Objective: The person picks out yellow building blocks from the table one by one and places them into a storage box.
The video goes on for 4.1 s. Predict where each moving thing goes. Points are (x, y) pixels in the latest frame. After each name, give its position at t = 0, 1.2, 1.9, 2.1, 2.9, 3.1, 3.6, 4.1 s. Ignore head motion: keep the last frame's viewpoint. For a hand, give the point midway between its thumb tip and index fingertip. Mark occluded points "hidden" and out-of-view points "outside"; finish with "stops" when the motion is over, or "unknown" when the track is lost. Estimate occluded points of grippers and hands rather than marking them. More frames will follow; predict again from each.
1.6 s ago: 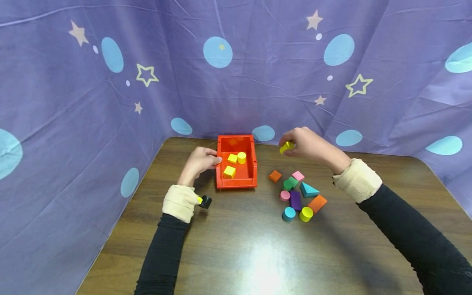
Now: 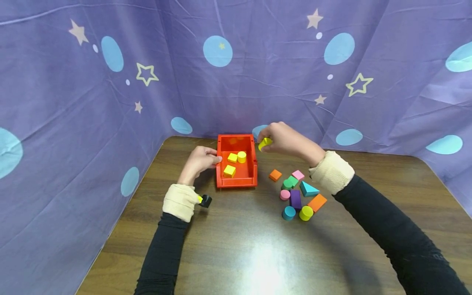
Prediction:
small yellow cylinder block: (265, 143) (248, 144) (237, 149) (235, 150) (230, 156) (230, 157) hidden hidden
right hand: (256, 147) (239, 149) (230, 154) (228, 155) (228, 156) (227, 155) (225, 153) (222, 152)

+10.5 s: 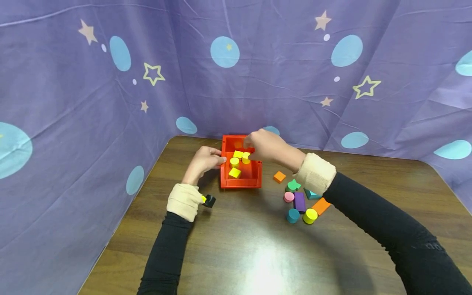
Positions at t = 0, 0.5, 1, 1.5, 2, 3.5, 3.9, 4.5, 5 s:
right hand: (242, 155) (256, 159) (271, 166) (288, 178) (298, 193) (305, 220) (306, 220) (305, 219) (308, 216)

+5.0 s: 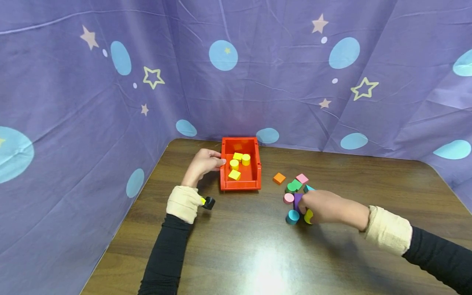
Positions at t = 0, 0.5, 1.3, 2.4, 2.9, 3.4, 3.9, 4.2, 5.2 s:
yellow cylinder block: (309, 216) (307, 204) (301, 184) (281, 153) (265, 148) (251, 145) (243, 147) (242, 151) (247, 155)
right hand: (307, 217) (305, 207) (295, 189) (274, 155) (259, 151) (245, 148) (238, 149) stops

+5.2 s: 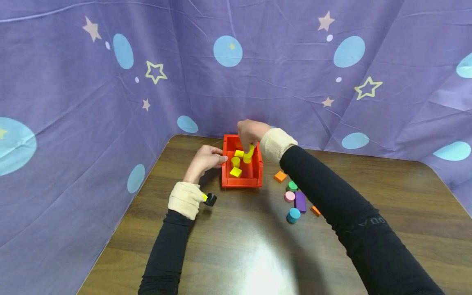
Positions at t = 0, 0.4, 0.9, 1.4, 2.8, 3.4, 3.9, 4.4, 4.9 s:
yellow cylinder block: (250, 152) (250, 154) (247, 158) (246, 162) (245, 165) stops
right hand: (241, 149) (241, 151) (237, 153) (234, 157) (235, 160) stops

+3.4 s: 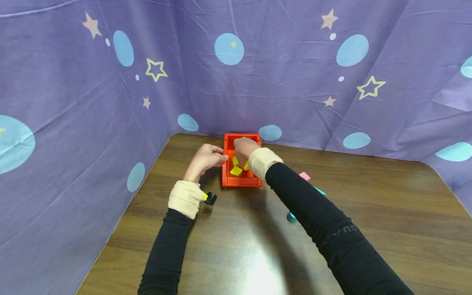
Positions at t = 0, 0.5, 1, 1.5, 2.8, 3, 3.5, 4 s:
right hand: (236, 161) (237, 162) (237, 162) (237, 162) (240, 156) (241, 151) (249, 142) (260, 132)

